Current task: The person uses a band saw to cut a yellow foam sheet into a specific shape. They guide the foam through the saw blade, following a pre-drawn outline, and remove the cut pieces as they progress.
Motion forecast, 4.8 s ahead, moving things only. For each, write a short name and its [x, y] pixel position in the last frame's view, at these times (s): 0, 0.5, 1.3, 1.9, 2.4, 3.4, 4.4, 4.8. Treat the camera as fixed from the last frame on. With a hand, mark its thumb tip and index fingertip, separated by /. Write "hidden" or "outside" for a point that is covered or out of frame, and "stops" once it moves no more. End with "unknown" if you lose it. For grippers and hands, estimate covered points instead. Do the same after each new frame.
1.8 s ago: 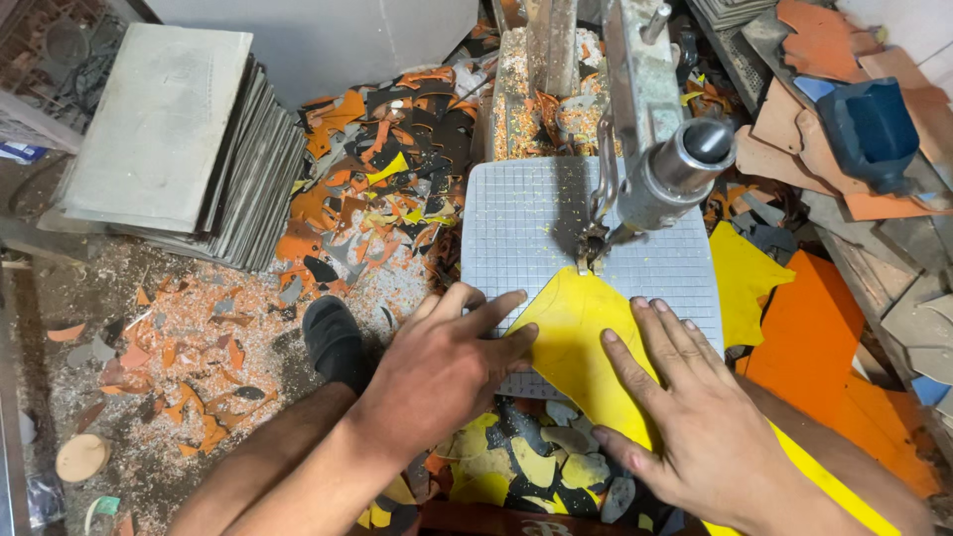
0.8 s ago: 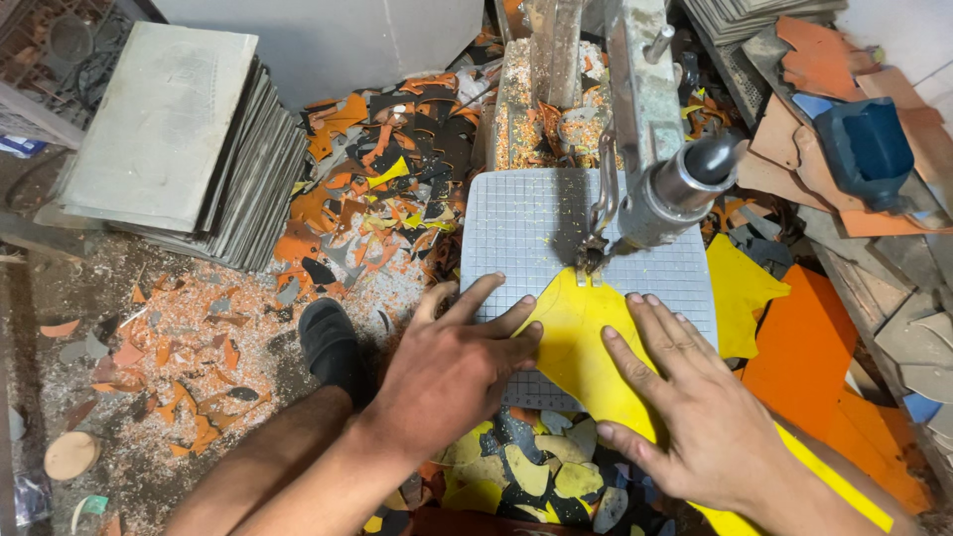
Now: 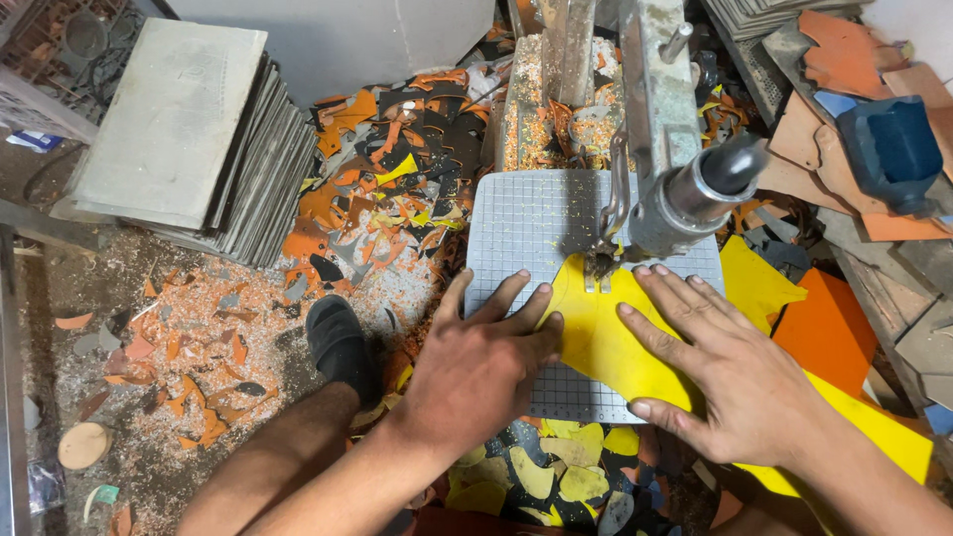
long yellow foam sheet: [715, 372] [726, 349] [730, 290] [714, 243] [681, 207] [592, 181] [532, 143] [516, 148]
left hand: [543, 359]/[556, 328] [546, 342]/[558, 310] [562, 322]/[558, 292] [565, 312]/[560, 276] [546, 318]/[540, 279] [569, 316]/[536, 273] [581, 317]/[548, 289] [582, 310]/[549, 278]
right hand: [635, 411]/[623, 304] [636, 384]/[622, 283] [661, 337]/[663, 260] [673, 300]/[681, 252] [682, 256]/[672, 234] [658, 289]/[663, 254] [638, 305]/[636, 289] [637, 283]/[639, 265]

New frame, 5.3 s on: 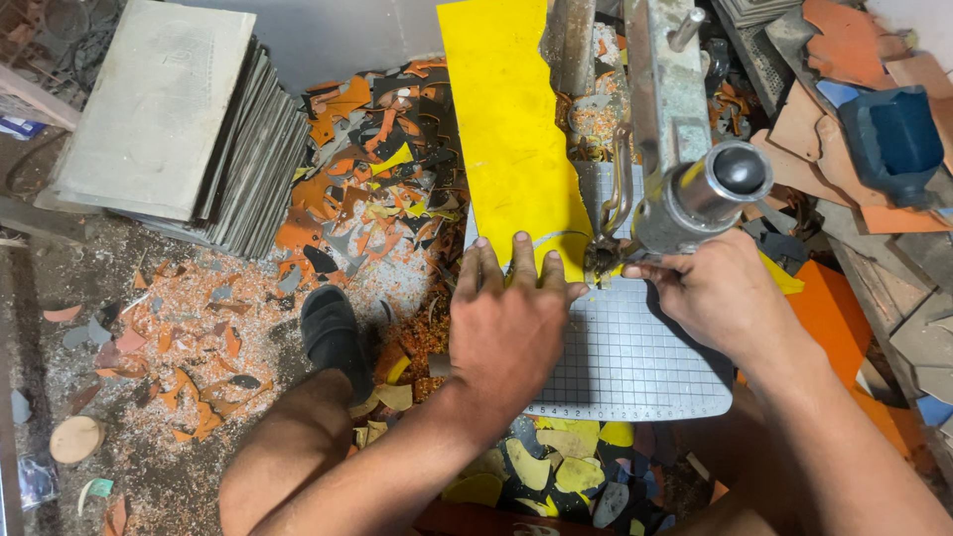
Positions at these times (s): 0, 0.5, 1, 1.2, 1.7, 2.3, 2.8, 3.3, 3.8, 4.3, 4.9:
long yellow foam sheet: [509, 131] [533, 113] [577, 135] [633, 141] [776, 308] [781, 327] [772, 295] [777, 295] [736, 367] [715, 401] [681, 405]
pointed yellow foam offcut: hidden hidden hidden hidden hidden hidden hidden hidden [559, 251] [570, 237] [574, 228]
left hand: [579, 290]/[551, 255] [561, 296]/[522, 262] [537, 283]/[536, 251] [495, 240]/[567, 216] [580, 342]/[565, 308] [564, 295]/[565, 282] [568, 291]/[569, 280] [570, 278]/[567, 265] [572, 270]/[550, 224] [576, 249]/[554, 202] [566, 222]/[564, 204]
right hand: [650, 271]/[630, 259] [665, 293]/[640, 266] [674, 342]/[666, 321] [649, 205]/[640, 191] [628, 302]/[655, 245] [631, 325]/[648, 260] [636, 315]/[654, 250] [630, 309]/[658, 250] [636, 344]/[660, 264] [615, 332]/[660, 260] [598, 312]/[666, 255]

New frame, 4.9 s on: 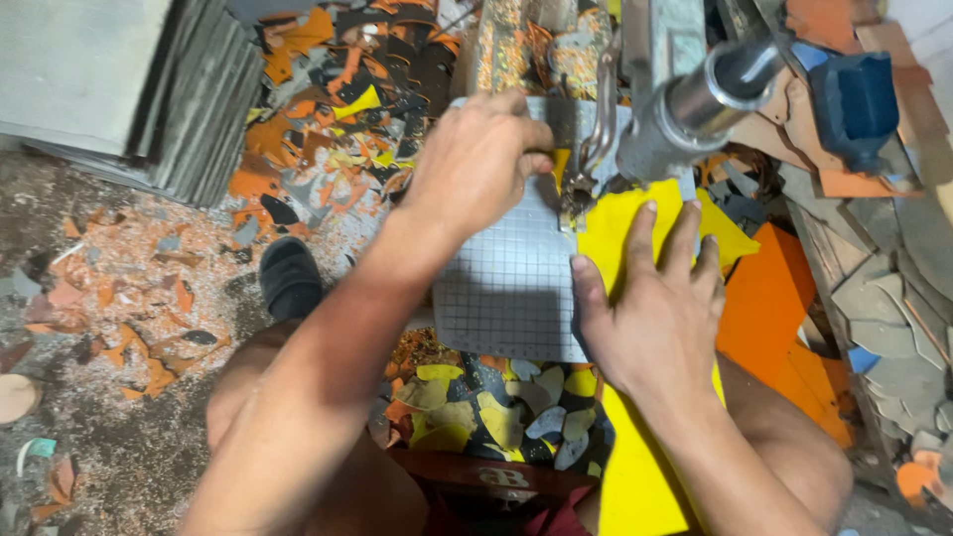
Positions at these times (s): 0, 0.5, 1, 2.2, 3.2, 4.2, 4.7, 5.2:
long yellow foam sheet: [655, 357] [558, 361] [473, 315] [454, 305] [441, 289] [444, 264] [443, 288] [440, 247]
pointed yellow foam offcut: [560, 167] [523, 94] [523, 94] hidden hidden hidden hidden hidden
left hand: [549, 167]/[548, 148] [542, 217]/[532, 165] [488, 399]/[513, 281] [516, 359]/[509, 270] [522, 337]/[512, 256] [526, 325]/[514, 244] [532, 335]/[513, 259] [523, 310]/[516, 237]
right hand: [578, 263]/[650, 206] [637, 329]/[657, 253] [634, 360]/[628, 299] [636, 340]/[606, 294] [622, 314]/[607, 266] [615, 309]/[609, 258] [631, 303]/[614, 261] [622, 292]/[615, 248]

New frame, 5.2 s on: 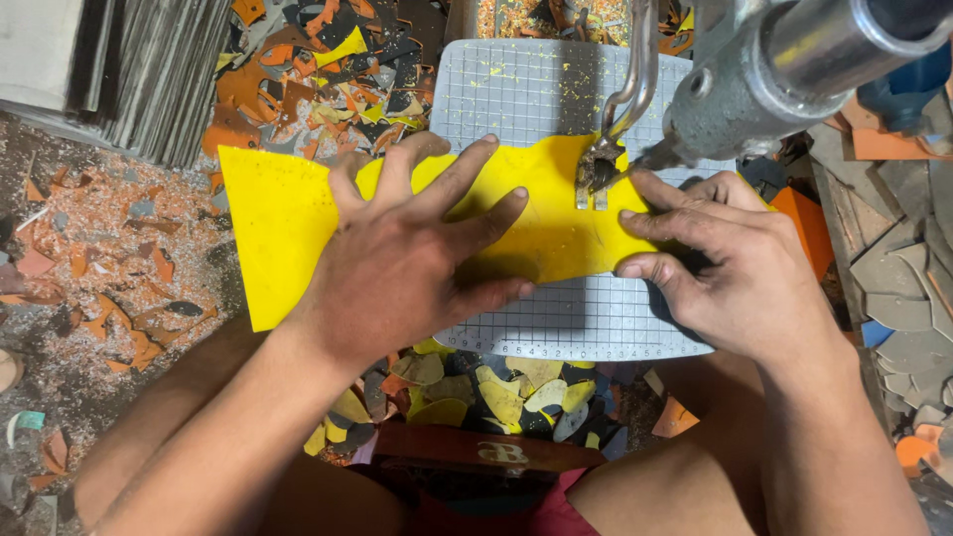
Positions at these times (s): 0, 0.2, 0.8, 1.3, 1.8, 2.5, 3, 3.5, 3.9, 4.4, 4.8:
long yellow foam sheet: [424, 223] [432, 199] [440, 153] [461, 105] [495, 71] [530, 40] [572, 10] [624, 26] [657, 69] [742, 83] [751, 74]
left hand: [523, 301]/[515, 212] [512, 281]/[513, 192] [511, 247]/[512, 176] [509, 202]/[511, 143] [509, 163]/[510, 103] [517, 142]/[507, 69] [524, 117]/[532, 121] [545, 162]/[554, 153] [557, 270]/[542, 253] [551, 258]/[573, 241] [555, 240]/[579, 228]
right hand: [638, 274]/[632, 224] [629, 267]/[630, 217] [617, 251]/[632, 201] [615, 246]/[633, 197] [612, 240]/[631, 191] [648, 275]/[635, 260] [647, 268]/[669, 199] [658, 246]/[649, 171] [621, 263]/[638, 187] [613, 252]/[645, 185] [631, 246]/[641, 191]

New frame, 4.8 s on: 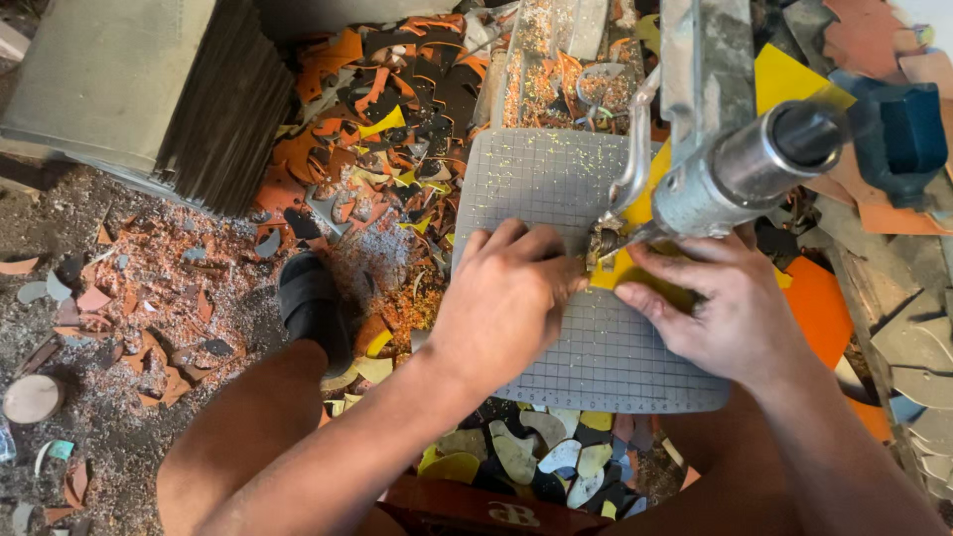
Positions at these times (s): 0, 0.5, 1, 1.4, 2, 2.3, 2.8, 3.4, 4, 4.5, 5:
long yellow foam sheet: [712, 164] [710, 156] [712, 148] [670, 121] [609, 88] [562, 102] [468, 193] [456, 211] [452, 229] [449, 227] [451, 260]
curved yellow foam cutout: hidden hidden hidden hidden [679, 312] [632, 418] hidden hidden hidden hidden hidden
left hand: [557, 290]/[578, 280] [550, 276]/[574, 270] [546, 266]/[577, 253] [564, 248]/[610, 159] [545, 264]/[543, 202] [557, 318]/[542, 251] [487, 276]/[509, 222] [379, 200]/[327, 162] [385, 251]/[308, 148] [384, 253]/[313, 153] [406, 321]/[372, 198]
right hand: [624, 297]/[631, 251] [622, 277]/[639, 246] [623, 268]/[636, 243] [643, 243]/[633, 197] [658, 347]/[664, 307] [632, 358]/[640, 319] [627, 308]/[623, 291] [619, 293]/[631, 276] [631, 289]/[633, 276] [637, 291]/[634, 281] [649, 270]/[642, 259]

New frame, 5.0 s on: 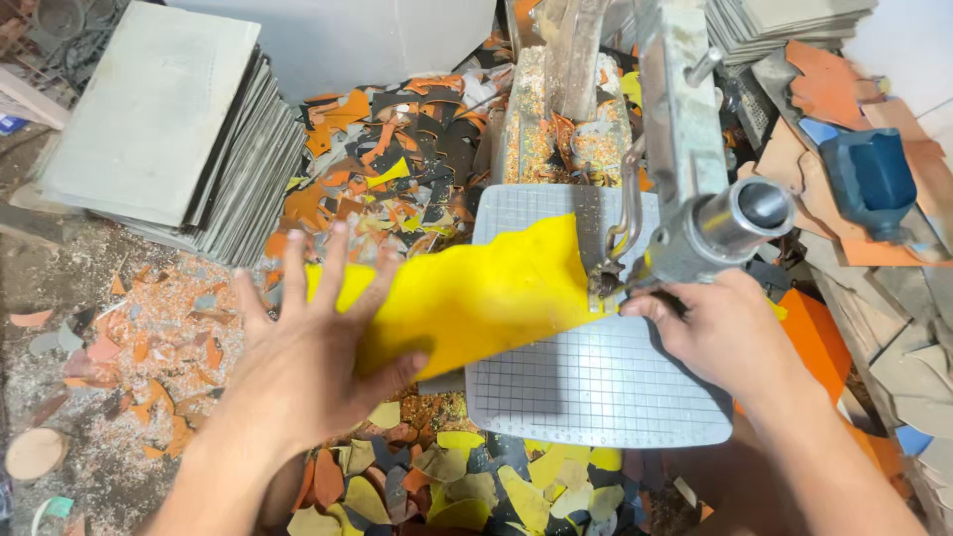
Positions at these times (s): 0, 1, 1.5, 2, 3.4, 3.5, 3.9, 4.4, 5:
long yellow foam sheet: [462, 301] [487, 350] [486, 373] [573, 412] [639, 398] [634, 398] [635, 391] [653, 384] [671, 373]
left hand: [421, 359]/[391, 246] [516, 509]/[503, 442] [567, 528]/[524, 449] [593, 530]/[600, 478] [525, 400]/[538, 367] [527, 397]/[537, 366] [531, 393]/[540, 362] [542, 386]/[542, 359] [542, 371]/[549, 335]
right hand: [645, 307]/[637, 297] [653, 272]/[640, 264] [632, 273]/[638, 256] [618, 444]/[618, 363] [622, 490]/[643, 380] [625, 486]/[643, 381] [631, 475]/[647, 371] [645, 454]/[648, 351] [647, 430]/[645, 327]

